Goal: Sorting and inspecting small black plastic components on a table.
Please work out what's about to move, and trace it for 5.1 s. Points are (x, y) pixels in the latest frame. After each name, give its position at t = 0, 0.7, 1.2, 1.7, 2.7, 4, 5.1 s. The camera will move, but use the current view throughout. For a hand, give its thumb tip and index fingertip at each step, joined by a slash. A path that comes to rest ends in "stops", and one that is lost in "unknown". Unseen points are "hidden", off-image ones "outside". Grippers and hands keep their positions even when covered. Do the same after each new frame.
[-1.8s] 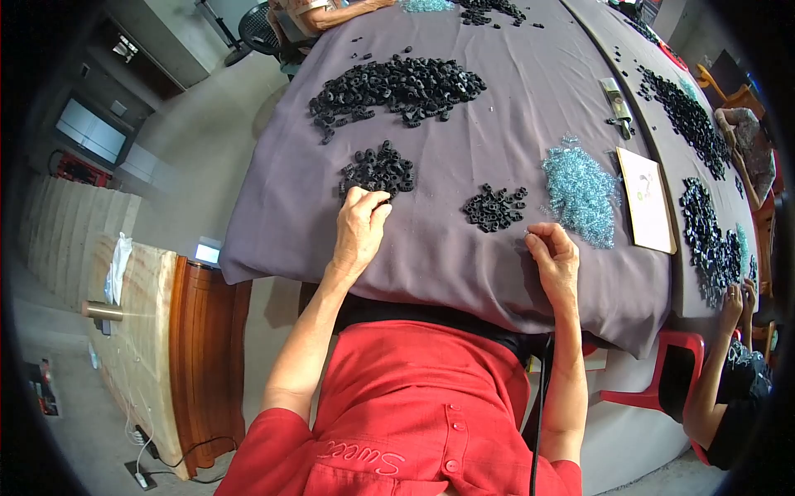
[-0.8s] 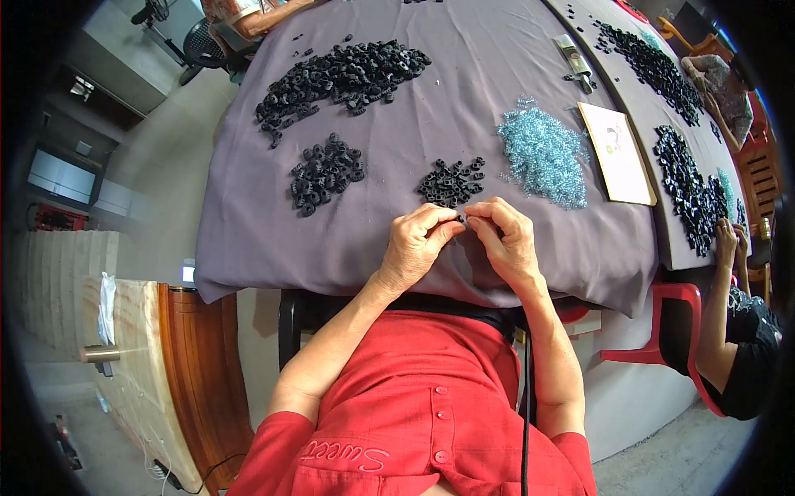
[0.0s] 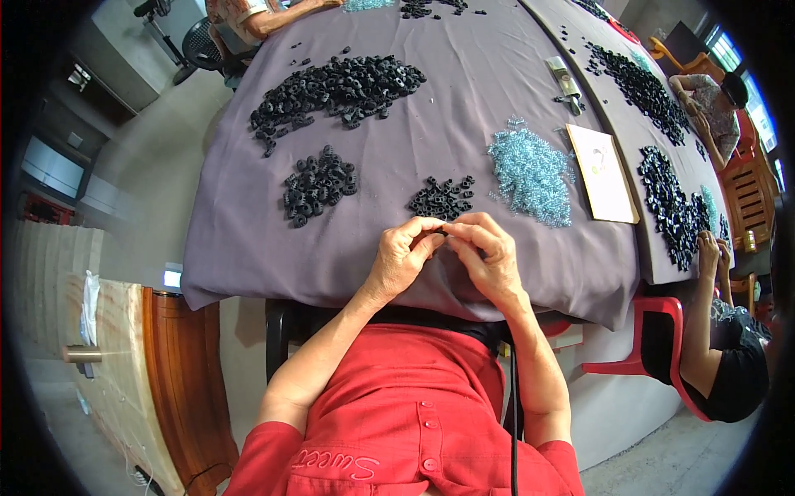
small black plastic insert: hidden hidden (452, 227) (447, 229) (440, 231) stops
left hand: (439, 237)/(442, 226) (444, 234)/(446, 222) (436, 229)/(444, 218) (436, 230)/(444, 218) (432, 226)/(441, 221) (426, 221)/(434, 214) (430, 227)/(435, 219)
right hand: (458, 238)/(455, 228) (481, 196)/(473, 183) (458, 228)/(455, 223) (452, 231)/(449, 224) (448, 233)/(446, 245) (445, 234)/(448, 247) (443, 237)/(449, 248)

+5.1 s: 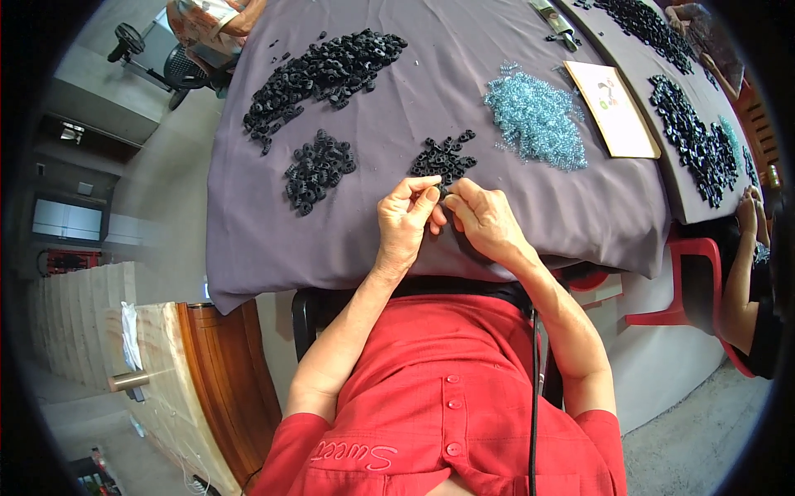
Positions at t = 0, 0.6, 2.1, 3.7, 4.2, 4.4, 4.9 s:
black plastic ring housing: hidden hidden hidden hidden hidden (310, 208) (424, 190)
left hand: (436, 190)/(440, 181) (428, 185)/(430, 174) (431, 187)/(437, 181) (299, 302)/(295, 298) (299, 241)/(294, 240) (317, 211)/(308, 205) (430, 198)/(427, 176)
right hand: (451, 198)/(460, 208) (445, 203)/(450, 206) (484, 175)/(487, 153) (494, 173)/(496, 167) (490, 175)/(493, 169) (489, 176)/(492, 170) (483, 177)/(476, 170)

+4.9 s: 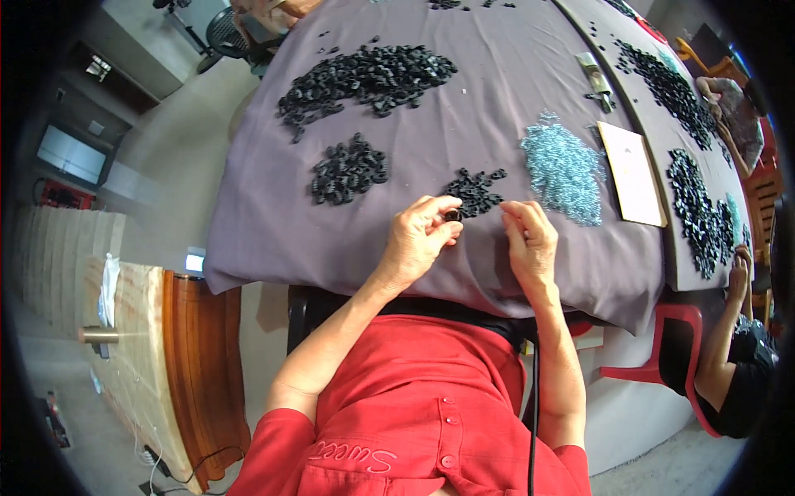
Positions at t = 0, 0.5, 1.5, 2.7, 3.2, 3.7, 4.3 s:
black plastic ring housing: (452, 216) (473, 220) (470, 222) (458, 211) (463, 219) stops
small translucent blue plastic piece: (502, 208) (484, 223) (478, 224) (459, 210) (465, 219) stops
left hand: (456, 225)/(458, 203) (473, 229)/(478, 211) (470, 231)/(477, 214) (462, 216)/(458, 208) (466, 224)/(466, 216) stops
right hand: (509, 217)/(505, 208) (491, 227)/(492, 220) (486, 230)/(486, 224) (545, 215)/(546, 210) (504, 204)/(501, 194) (513, 205)/(508, 194) (502, 212)/(503, 200)

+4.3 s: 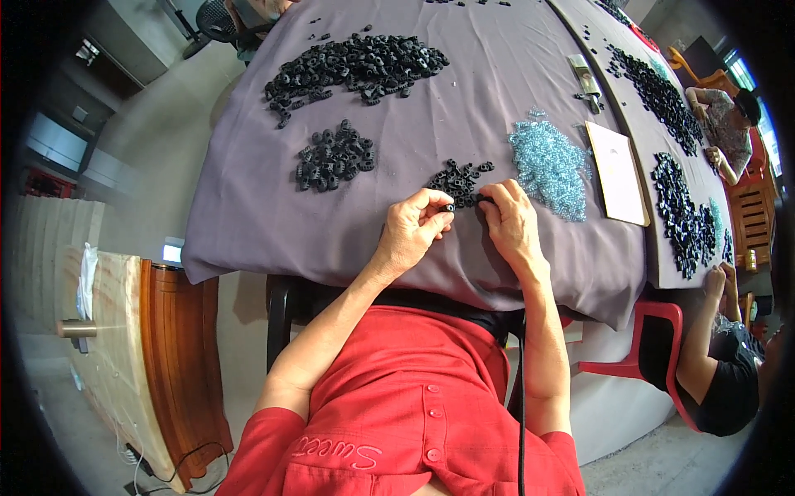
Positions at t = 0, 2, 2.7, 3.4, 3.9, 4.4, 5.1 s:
small black plastic insert: (479, 198) (462, 204) (471, 198) (473, 197) hidden hidden hidden
small black plastic insert: hidden hidden hidden hidden (486, 212) (486, 212) (472, 200)
left hand: (449, 215)/(450, 204) (446, 207)/(451, 195) (440, 200)/(443, 201) (443, 204)/(446, 202) (448, 208)/(449, 206) stops
right hand: (486, 205)/(487, 192) (472, 213)/(473, 203) (476, 208)/(477, 193) (474, 204)/(478, 195) (588, 104)/(600, 106) (526, 169)/(527, 164) (476, 206)/(478, 198)

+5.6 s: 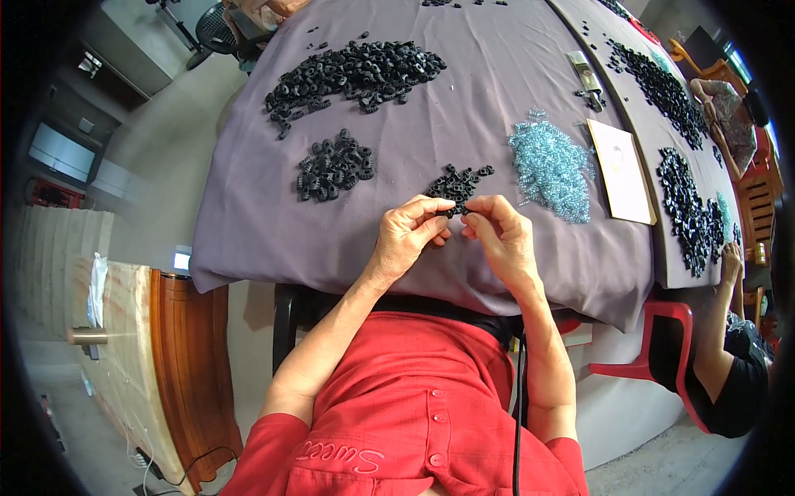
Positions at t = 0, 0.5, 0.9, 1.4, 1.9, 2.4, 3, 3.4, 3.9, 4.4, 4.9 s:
black plastic ring housing: (450, 212) (448, 212) (454, 215) (454, 214) (447, 221) (455, 229) (455, 228) (446, 221) hidden hidden hidden
small black plastic insert: (463, 211) (454, 213) (458, 216) (458, 216) (449, 222) hidden hidden hidden hidden hidden hidden
left hand: (444, 219)/(452, 204) (443, 211)/(446, 202) (447, 206)/(452, 199) (450, 210)/(453, 202) (441, 209)/(438, 192) (450, 218)/(454, 196) (449, 217)/(451, 200) (437, 203)/(450, 207) (328, 214)/(329, 213) (271, 294)/(270, 287) (290, 240)/(289, 238)
right hand: (471, 217)/(469, 209) (461, 218)/(462, 211) (463, 217)/(467, 216) (459, 221)/(465, 220) (451, 228)/(457, 218) (441, 247)/(449, 214) (439, 245)/(449, 215) (528, 207)/(523, 197) (518, 203)/(524, 201) (506, 205)/(511, 202) (508, 203)/(512, 200)

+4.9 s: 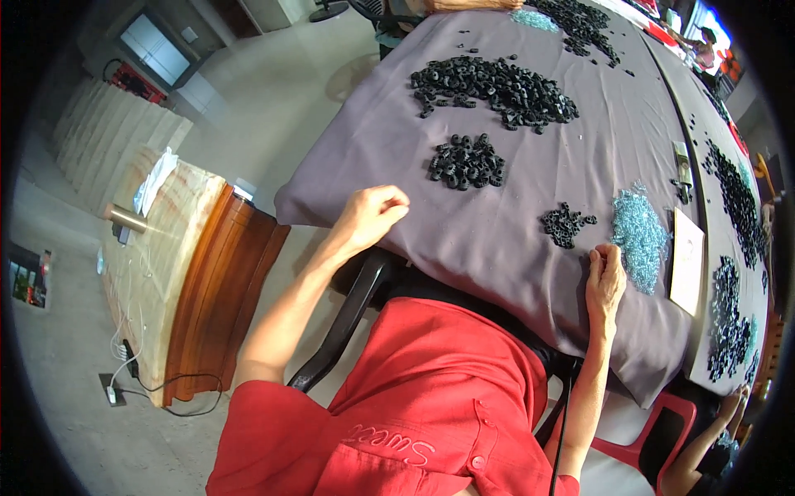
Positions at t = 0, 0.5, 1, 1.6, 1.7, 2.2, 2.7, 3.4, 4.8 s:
black plastic ring housing: hidden hidden hidden (491, 194) (501, 201) (547, 240) (545, 245) (554, 250) (554, 252)
small translucent blue plastic piece: hidden hidden hidden hidden hidden (581, 243) (552, 252) (559, 249) hidden
left hand: (403, 209)/(401, 207) (483, 186)/(484, 168) (477, 191)/(481, 179) (495, 203)/(497, 189) (520, 216)/(524, 204) (544, 238)/(551, 230) (540, 239)/(545, 231) (550, 242)/(551, 241) (551, 243)/(550, 239)
right hand: (596, 251)/(600, 251) (593, 251)/(598, 250) (596, 251)/(598, 251) (598, 248)/(599, 247) (596, 248)/(598, 247) (582, 250)/(583, 242) (554, 258)/(559, 250) (553, 259)/(562, 249) (562, 260)/(564, 254)

